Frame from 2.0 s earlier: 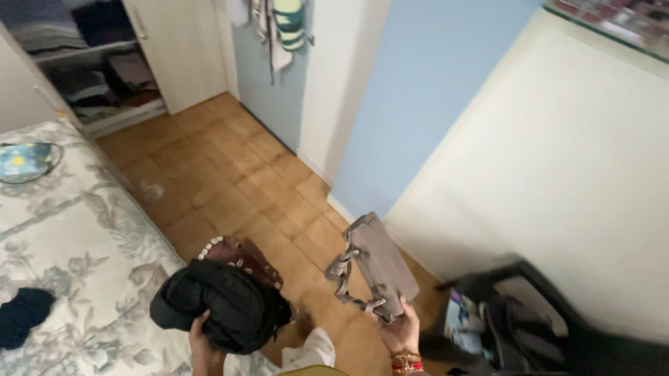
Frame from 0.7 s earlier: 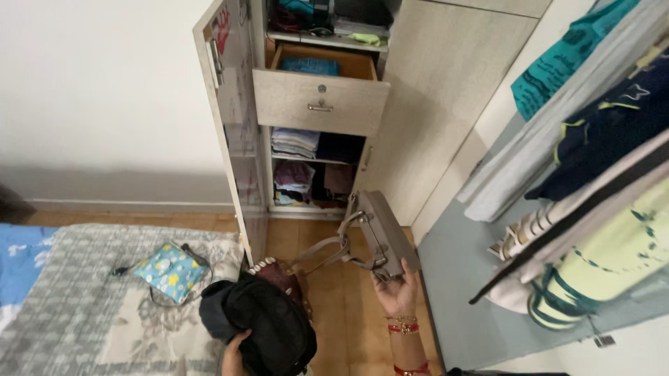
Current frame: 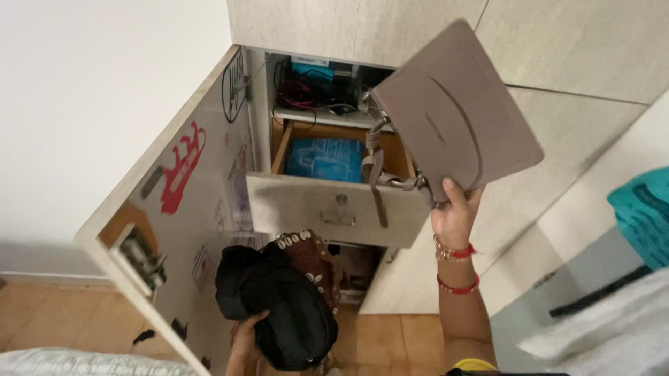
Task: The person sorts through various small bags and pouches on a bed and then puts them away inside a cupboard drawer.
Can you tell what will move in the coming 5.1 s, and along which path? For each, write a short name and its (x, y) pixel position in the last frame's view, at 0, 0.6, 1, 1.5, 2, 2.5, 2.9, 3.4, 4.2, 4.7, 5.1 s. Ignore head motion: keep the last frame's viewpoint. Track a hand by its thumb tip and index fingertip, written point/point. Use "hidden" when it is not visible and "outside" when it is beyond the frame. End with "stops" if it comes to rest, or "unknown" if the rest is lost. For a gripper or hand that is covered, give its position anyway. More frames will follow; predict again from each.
taupe handbag: (456, 117) (402, 84) (401, 121) (395, 125) (388, 113) (378, 95) (378, 95) (385, 107) (389, 129) (392, 129) (379, 119)
black fabric bag: (278, 305) (285, 216) (299, 174) (315, 157) (315, 154) (312, 157) (311, 158) (313, 156) (315, 155) (308, 155) (309, 157)
maroon purse with cowrie shells: (309, 261) (325, 185) (342, 152) (353, 143) (351, 140) (350, 144) (351, 146) (351, 144) (352, 143) (346, 142) (347, 147)
left hand: (265, 307)/(269, 298) (281, 214)/(277, 209) (284, 165)/(279, 158) (304, 147)/(305, 148) (302, 145)/(305, 146) (301, 146)/(305, 149) (300, 148)/(302, 149) (301, 146)/(303, 146) (303, 147)/(306, 148) (296, 147)/(301, 148) (296, 150)/(298, 149)
right hand: (451, 182)/(469, 156) (410, 103)/(421, 79) (398, 116)/(408, 113) (392, 129)/(412, 126) (407, 156)/(391, 132) (386, 150)/(391, 132) (392, 132)/(387, 132) (402, 123)/(396, 121) (389, 137)/(391, 125) (412, 127)/(412, 129) (404, 129)/(405, 116)

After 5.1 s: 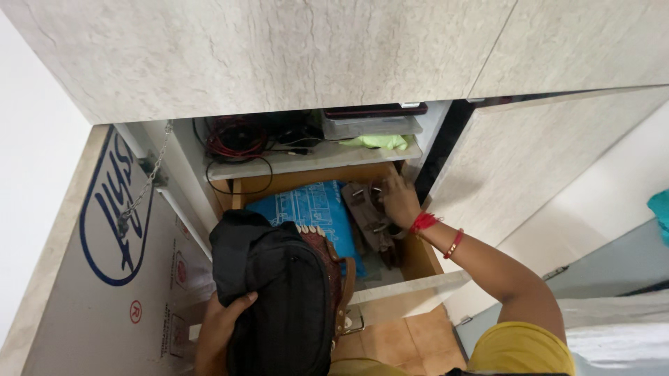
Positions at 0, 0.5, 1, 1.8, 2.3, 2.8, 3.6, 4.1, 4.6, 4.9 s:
taupe handbag: (369, 219) (369, 219) (387, 229) (363, 266) stops
black fabric bag: (274, 292) (271, 295) (276, 294) (265, 303) (285, 263) (253, 264) (242, 273) stops
maroon purse with cowrie shells: (326, 259) (324, 258) (326, 261) (324, 269) (329, 219) (377, 153) (486, 114) (450, 153) (410, 216) (419, 241)
beaded olive strap: hidden hidden hidden hidden hidden (349, 317) (332, 264) (265, 197) (254, 296) (262, 307)
left hand: (251, 292)/(251, 276) (250, 294)/(251, 281) (252, 295)/(252, 278) (244, 303)/(239, 285) (250, 264)/(246, 258) (215, 225)/(199, 224) (287, 319)/(285, 293) (229, 188)/(238, 155) (391, 301)/(371, 274) (381, 305)/(377, 297)
right hand: (387, 198)/(386, 181) (388, 200)/(391, 185) (388, 185)/(390, 186) (332, 243)/(310, 210) (323, 226)/(312, 219) (400, 157)/(398, 135) (510, 135)/(535, 112) (496, 159)/(498, 123) (447, 220)/(435, 194) (456, 252)/(447, 222)

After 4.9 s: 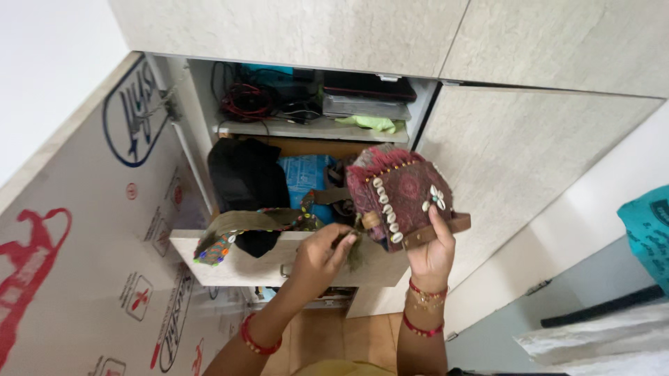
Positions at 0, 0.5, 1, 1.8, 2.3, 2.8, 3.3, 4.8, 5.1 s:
maroon purse with cowrie shells: (401, 196) (367, 220) (347, 228) (340, 233) (337, 235) (336, 238) (331, 238) outside outside
beaded olive strap: (256, 220) (250, 222) (236, 232) (239, 234) (244, 231) (246, 232) (247, 232) (255, 298) (265, 364)
left hand: (355, 240)/(354, 236) (318, 279)/(318, 261) (302, 291)/(291, 274) (302, 306)/(297, 284) (307, 311)/(294, 295) (300, 311)/(290, 297) (296, 297)/(294, 305) outside outside
right hand: (432, 208)/(430, 184) (395, 227)/(391, 207) (376, 234)/(374, 215) (370, 235)/(364, 217) (367, 236)/(361, 219) (366, 238)/(359, 220) (361, 237)/(355, 220) outside outside

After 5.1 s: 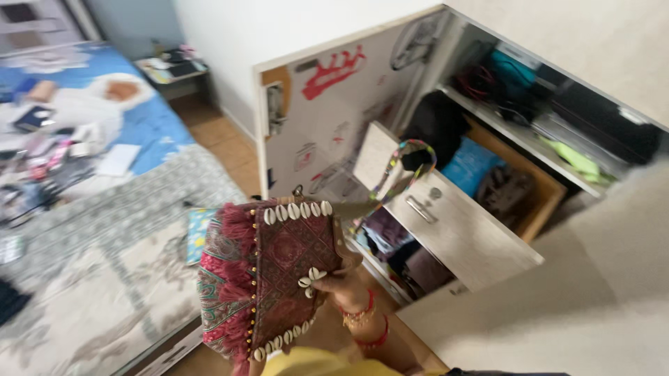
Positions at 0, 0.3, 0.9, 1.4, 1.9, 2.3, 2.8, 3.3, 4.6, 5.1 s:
maroon purse with cowrie shells: (277, 277) (212, 324) outside outside outside outside outside outside outside outside
beaded olive strap: (392, 183) (328, 304) outside outside (4, 358) (23, 337) (57, 336) outside outside (19, 326)
left hand: (256, 282)/(276, 289) (222, 375)/(244, 374) outside outside outside outside outside outside outside outside
right hand: (311, 281)/(308, 258) (260, 318)/(250, 304) (54, 298)/(50, 281) (11, 263)/(10, 253) outside (1, 294)/(15, 287) outside outside outside (23, 265)/(32, 257)

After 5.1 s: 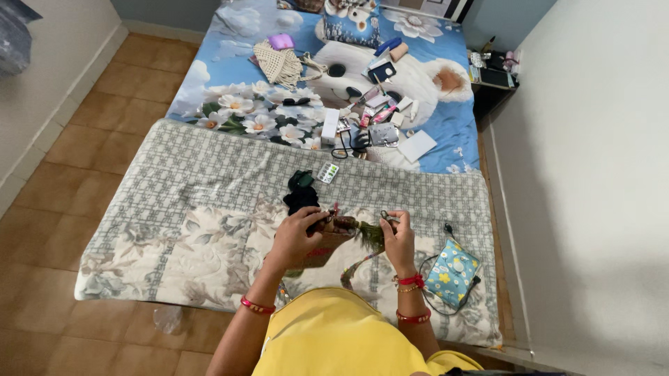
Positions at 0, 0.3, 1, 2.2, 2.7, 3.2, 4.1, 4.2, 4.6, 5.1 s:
maroon purse with cowrie shells: (322, 240) (307, 225) (322, 233) (322, 233) (322, 233) (322, 233) (327, 238) (328, 240) (330, 244) (326, 250)
beaded olive strap: (355, 266) (374, 260) (350, 301) (322, 238) (354, 216) (331, 249) (339, 301) (338, 300) (376, 302) (380, 289)
left hand: (319, 232)/(325, 214) (315, 232)/(321, 211) (284, 289)/(281, 276) (323, 233)/(324, 231) (343, 264)/(339, 238) (311, 227)/(329, 235) (306, 260)/(302, 270) (312, 255)/(308, 257) (320, 258)/(313, 253) (341, 315)/(341, 307)
right hand: (383, 220)/(389, 215) (412, 233)/(417, 230) (364, 290)/(364, 265) (326, 229)/(319, 224) (361, 206)/(351, 203) (339, 237)/(329, 234) (338, 314)/(329, 299) (337, 313)/(328, 305) (372, 304)/(371, 295) (376, 288)/(378, 280)

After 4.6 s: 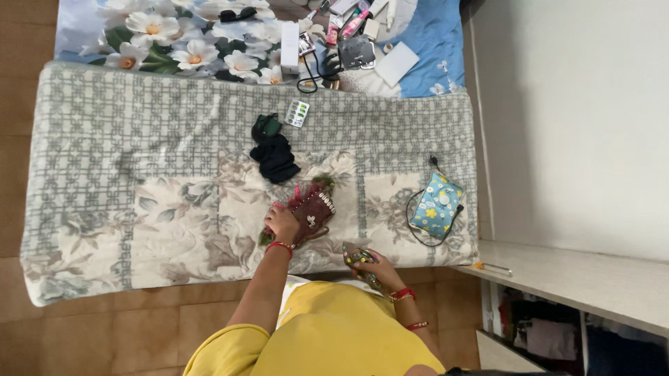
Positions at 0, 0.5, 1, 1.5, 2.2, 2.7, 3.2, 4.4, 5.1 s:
maroon purse with cowrie shells: (306, 213) (302, 218) (318, 222) (336, 236) (321, 237) (323, 231) (322, 232) (310, 239) (304, 244)
beaded olive strap: (361, 261) (364, 246) (365, 251) (309, 226) (307, 233) (295, 217) hidden hidden hidden
left hand: (293, 213)/(285, 206) (324, 270)/(322, 259) (299, 221)/(293, 213) (298, 243)/(301, 231) (293, 247)/(288, 227) (288, 248)/(285, 229) (290, 253)/(294, 226) (288, 245)/(286, 218) (294, 238)/(295, 217)
right hand: (357, 265)/(355, 253) (360, 247)/(361, 236) (366, 247)/(363, 239) (305, 217)/(304, 221) (309, 220)/(317, 214) (300, 236)/(295, 227) (290, 246)/(288, 232) (327, 233)/(333, 235) (305, 240)/(300, 229)

